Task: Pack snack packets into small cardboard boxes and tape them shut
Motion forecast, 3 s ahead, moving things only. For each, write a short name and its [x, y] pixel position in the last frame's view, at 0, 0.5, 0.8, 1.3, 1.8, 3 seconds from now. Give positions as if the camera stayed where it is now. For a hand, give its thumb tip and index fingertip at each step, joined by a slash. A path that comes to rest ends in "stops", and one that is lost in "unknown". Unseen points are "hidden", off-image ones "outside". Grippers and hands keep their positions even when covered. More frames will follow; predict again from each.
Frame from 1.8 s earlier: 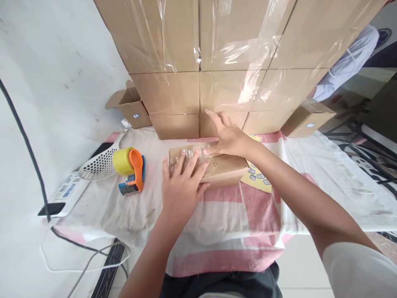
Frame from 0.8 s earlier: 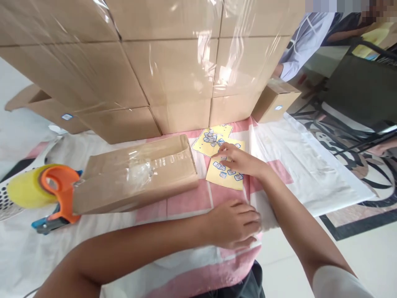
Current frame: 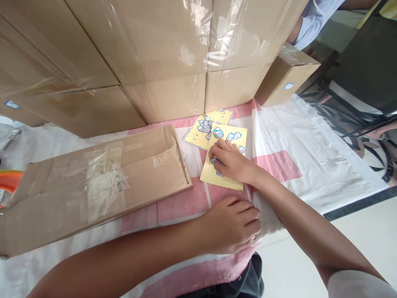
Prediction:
small blue-edged label sticker: [218, 132] [218, 132] [221, 139] [211, 139] [211, 140] [211, 150]
left hand: [256, 236]/[254, 227] [254, 226]/[251, 196] [255, 234]/[250, 201] [255, 235]/[256, 211] [255, 231]/[255, 211] [240, 199]/[247, 183]
right hand: [218, 161]/[213, 162] [236, 136]/[229, 135] [224, 144]/[219, 136] [212, 142]/[205, 138] [211, 139]/[211, 137] [220, 154]/[208, 139]

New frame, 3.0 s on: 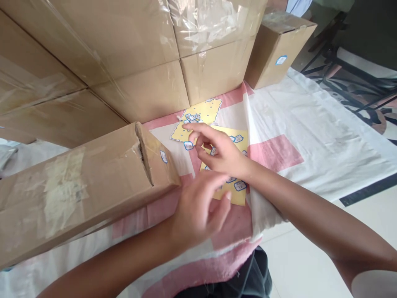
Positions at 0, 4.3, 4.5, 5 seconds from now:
left hand: [227, 194]/[231, 177] [70, 210]/[81, 184] [78, 197]/[89, 192] outside
right hand: [203, 148]/[184, 132] [268, 105]/[274, 102] [286, 129]/[281, 130] [263, 131]/[266, 131]

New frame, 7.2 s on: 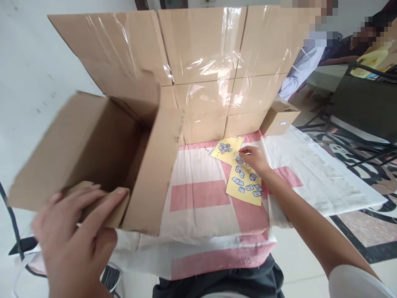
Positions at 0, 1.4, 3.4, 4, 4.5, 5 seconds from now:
small cardboard box with worn flaps: hidden [173, 188] [178, 188] [178, 183] [177, 184] [176, 176]
white and green snack packet: hidden [93, 135] [121, 137] [181, 181] [181, 181] hidden
right hand: [240, 154]/[239, 153] [209, 162]/[207, 157] [207, 202]/[208, 179] [210, 201]/[213, 175] [216, 171]/[203, 176] [199, 159]/[204, 137]

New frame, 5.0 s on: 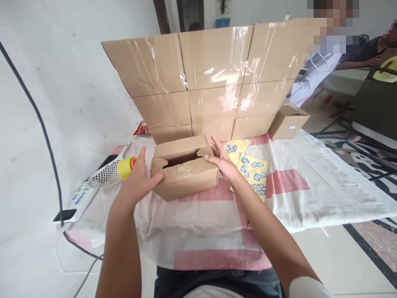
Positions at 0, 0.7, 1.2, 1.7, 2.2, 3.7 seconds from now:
small cardboard box with worn flaps: [185, 169] [186, 173] [188, 174] [181, 177] stops
orange and blue tape dispenser with yellow roll: [127, 169] [127, 169] [127, 169] [136, 177] [120, 178] [234, 229]
left hand: [162, 172]/[144, 145] [186, 181]/[181, 165] [194, 178]/[189, 166] [147, 170]/[129, 162] [132, 177]/[116, 180] [221, 249]/[220, 240]
right hand: [205, 155]/[211, 136] [213, 157]/[205, 152] [301, 186]/[294, 182] [279, 194]/[274, 190] [237, 211]/[232, 209] [224, 207]/[219, 207]

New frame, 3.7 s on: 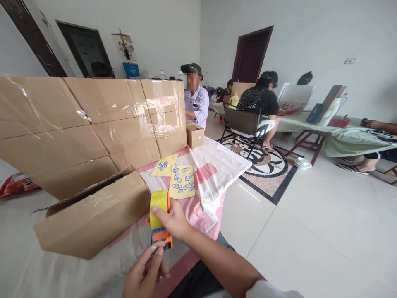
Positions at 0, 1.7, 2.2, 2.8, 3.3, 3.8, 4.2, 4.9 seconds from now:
orange and blue tape dispenser with yellow roll: [160, 219] hidden hidden [198, 157] stops
strip of clear tape: hidden [171, 237] [176, 266] [168, 238] [162, 229] [134, 233] [129, 229] [113, 212]
left hand: [161, 250]/[165, 247] [172, 256]/[176, 266] [173, 264]/[177, 268] [164, 229]/[167, 237] [156, 227]/[162, 230] [143, 248]/[148, 236] [126, 244]/[131, 249] [112, 230]/[117, 221]

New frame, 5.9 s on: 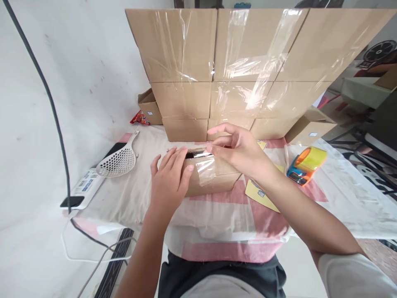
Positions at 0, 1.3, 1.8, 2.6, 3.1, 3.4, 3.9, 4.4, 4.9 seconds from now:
small blue-edged label sticker: hidden hidden [260, 164] [260, 164] [259, 162] [263, 158] [267, 171] [260, 168] [260, 171]
left hand: [185, 166]/[188, 151] [215, 195]/[212, 173] [235, 260]/[246, 265] [271, 290]/[257, 296] [248, 266]/[241, 280] [257, 251]/[250, 265] [268, 168]/[264, 174] [261, 170]/[258, 175] [261, 171]/[257, 176]
right hand: [205, 148]/[208, 134] [241, 141]/[247, 126] [300, 191]/[300, 188] [284, 164]/[276, 162] [263, 163]/[259, 166] [269, 158]/[265, 158] [270, 168]/[266, 167] [266, 174]/[262, 169] [269, 171]/[264, 173]

